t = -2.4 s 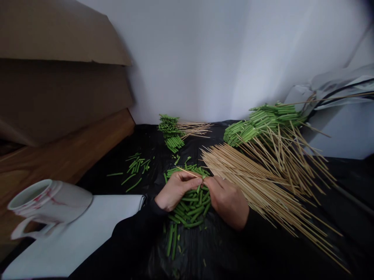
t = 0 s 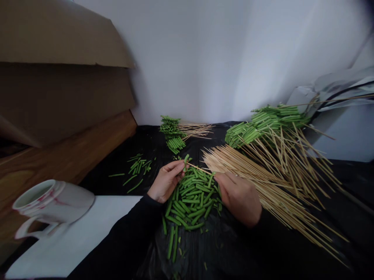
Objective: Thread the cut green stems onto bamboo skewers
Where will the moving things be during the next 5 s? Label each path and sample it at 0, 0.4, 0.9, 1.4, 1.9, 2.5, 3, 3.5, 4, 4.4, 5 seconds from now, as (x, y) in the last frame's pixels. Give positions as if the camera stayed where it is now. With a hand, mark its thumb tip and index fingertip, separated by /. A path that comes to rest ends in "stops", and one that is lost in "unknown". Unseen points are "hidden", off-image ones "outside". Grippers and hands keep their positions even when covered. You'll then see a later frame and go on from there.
bamboo skewer: (209, 173) (209, 174) (209, 177) (208, 176) (208, 178) (205, 180) (203, 179) (213, 170) stops
cut green stem: (211, 179) (211, 180) (210, 183) (209, 182) (209, 184) (206, 186) (203, 186) (215, 174) (212, 176) (213, 175) (215, 173)
cut green stem: (185, 163) (185, 163) (186, 165) (185, 165) (187, 167) (194, 173) (202, 180) (212, 172) (211, 174) (211, 173) (213, 171)
left hand: (186, 165)/(186, 162) (187, 165)/(186, 163) (187, 167)/(186, 164) (186, 166)/(186, 165) (188, 169)/(188, 168) (194, 174)/(193, 174) (203, 183)/(203, 181) (200, 187)/(207, 189) (204, 188)/(205, 188) (202, 189)/(208, 188) (191, 170)/(193, 163)
right hand: (219, 180)/(214, 180) (219, 181)/(215, 183) (219, 181)/(216, 186) (218, 182)/(215, 184) (217, 183)/(214, 188) (215, 185)/(210, 188) (213, 186)/(209, 190) (223, 177)/(218, 176) (221, 179)/(215, 177) (221, 178)/(216, 178) (223, 175)/(218, 175)

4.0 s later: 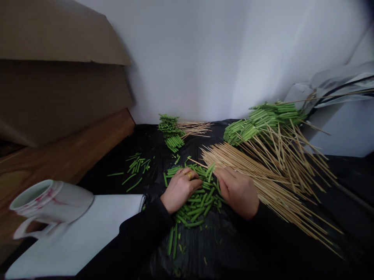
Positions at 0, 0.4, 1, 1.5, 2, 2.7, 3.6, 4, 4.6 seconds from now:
bamboo skewer: (210, 169) (210, 168) (212, 167) (208, 171) (208, 172) (207, 172) (207, 173) (206, 176) (202, 178)
cut green stem: (211, 173) (212, 172) (214, 170) (210, 175) (210, 175) (209, 177) (208, 178) (207, 180) (203, 182)
cut green stem: (209, 171) (209, 170) (212, 168) (208, 172) (208, 173) (208, 174) (206, 176) (205, 177) (202, 178)
cut green stem: hidden hidden (189, 161) (185, 160) (184, 161) (183, 162) (186, 163) (187, 165) (200, 178)
left hand: (203, 186)/(204, 185) (201, 186)/(206, 185) (190, 168)/(191, 160) (186, 165)/(188, 158) (185, 163)/(186, 160) (185, 164)/(183, 161) (187, 166)/(186, 161) (189, 169)/(188, 167) (200, 180)/(199, 177)
right hand: (219, 175)/(214, 174) (220, 175)/(215, 175) (221, 172)/(217, 172) (218, 177)/(213, 177) (217, 177)/(213, 178) (218, 178)/(214, 180) (217, 180)/(212, 181) (216, 181)/(212, 185) (211, 184)/(207, 186)

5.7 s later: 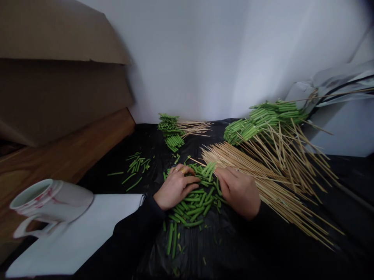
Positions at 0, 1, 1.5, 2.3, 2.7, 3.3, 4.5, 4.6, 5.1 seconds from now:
bamboo skewer: (210, 169) (209, 167) (208, 171) (207, 173) (206, 174) (206, 173) (205, 177) (205, 177) (201, 177)
cut green stem: (212, 172) (212, 172) (209, 175) (209, 178) (208, 179) (208, 178) (207, 181) (207, 181) (203, 181)
cut green stem: (210, 170) (209, 170) (207, 173) (207, 175) (206, 176) (206, 176) (205, 179) (205, 179) (201, 179)
cut green stem: (208, 169) (207, 169) (205, 172) (204, 174) (203, 175) (204, 174) (203, 177) (203, 177) (199, 177)
cut green stem: hidden (186, 172) (181, 161) (183, 162) (183, 163) (184, 163) (187, 165) (187, 165) (196, 178)
left hand: (199, 187)/(201, 183) (191, 174)/(192, 174) (182, 162)/(183, 159) (183, 164)/(185, 161) (185, 165)/(185, 163) (185, 164)/(185, 162) (188, 167)/(187, 167) (188, 167)/(187, 167) (197, 177)/(196, 175)
right hand: (220, 175)/(215, 174) (220, 175)/(214, 174) (217, 179)/(212, 177) (217, 179)/(211, 179) (216, 180)/(212, 183) (216, 179)/(211, 180) (215, 182)/(209, 183) (215, 183)/(209, 184) (212, 184)/(206, 185)

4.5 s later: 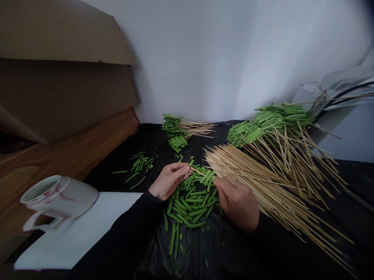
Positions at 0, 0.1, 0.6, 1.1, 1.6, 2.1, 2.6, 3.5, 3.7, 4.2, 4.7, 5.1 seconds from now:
bamboo skewer: (209, 178) (209, 178) (205, 178) (206, 176) (212, 171) (213, 171) (214, 169) (210, 175) (210, 175) (209, 177) stops
cut green stem: (210, 182) (210, 182) (206, 182) (207, 181) (214, 175) (215, 174) (216, 173) (211, 179) (211, 180) (210, 181) stops
cut green stem: (208, 180) (208, 180) (205, 180) (205, 178) (212, 173) (212, 173) (214, 171) (209, 177) (209, 177) (208, 178) stops
cut green stem: (206, 178) (206, 178) (203, 178) (203, 176) (210, 171) (210, 171) (211, 169) (207, 175) (206, 175) (206, 177) stops
cut green stem: (191, 166) (191, 166) (200, 178) (200, 176) (207, 170) (208, 170) (209, 168) (204, 175) stops
cut green stem: hidden hidden hidden hidden hidden hidden (189, 170) (186, 162) (185, 163) (188, 164) (189, 164) (191, 167)
left hand: (192, 168)/(191, 168) (192, 168)/(191, 168) (201, 178)/(199, 176) (198, 172)/(199, 175) (196, 173)/(196, 175) (201, 195)/(200, 194) (194, 175)/(195, 173) (186, 164)/(187, 161) (186, 165)/(187, 161) (188, 167)/(188, 164) (189, 166)/(189, 164) (191, 169)/(191, 168)
right hand: (219, 184)/(213, 185) (219, 184)/(213, 185) (215, 185)/(209, 187) (216, 183)/(209, 184) (221, 177)/(216, 179) (222, 176)/(217, 179) (223, 175)/(218, 177) (218, 182)/(213, 182) (218, 181)/(214, 184) (218, 183)/(213, 186) stops

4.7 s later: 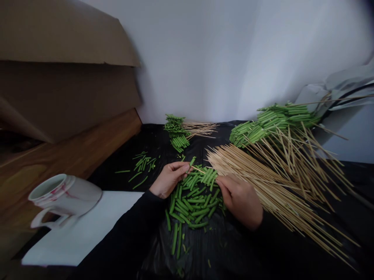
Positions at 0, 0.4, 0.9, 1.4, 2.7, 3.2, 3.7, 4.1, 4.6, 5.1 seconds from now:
cut green stem: (191, 164) (193, 167) (197, 171) (204, 172) (208, 168) (205, 173) stops
left hand: (192, 166)/(192, 164) (193, 169)/(193, 168) (198, 174)/(198, 174) (202, 177)/(202, 175) (191, 167)/(190, 166) (187, 166)/(189, 161) (188, 166)/(190, 162) (189, 166)/(189, 163) stops

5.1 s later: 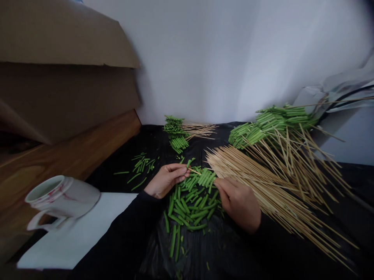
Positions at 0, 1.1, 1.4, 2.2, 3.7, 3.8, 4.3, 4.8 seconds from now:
cut green stem: (188, 166) (189, 170) (191, 172) (198, 179) (206, 172) stops
left hand: (189, 169)/(189, 167) (189, 173)/(188, 171) (194, 178)/(193, 176) (198, 180)/(196, 177) (187, 169)/(189, 169) (186, 166)/(187, 163) (187, 166)/(190, 161) (190, 168)/(192, 164)

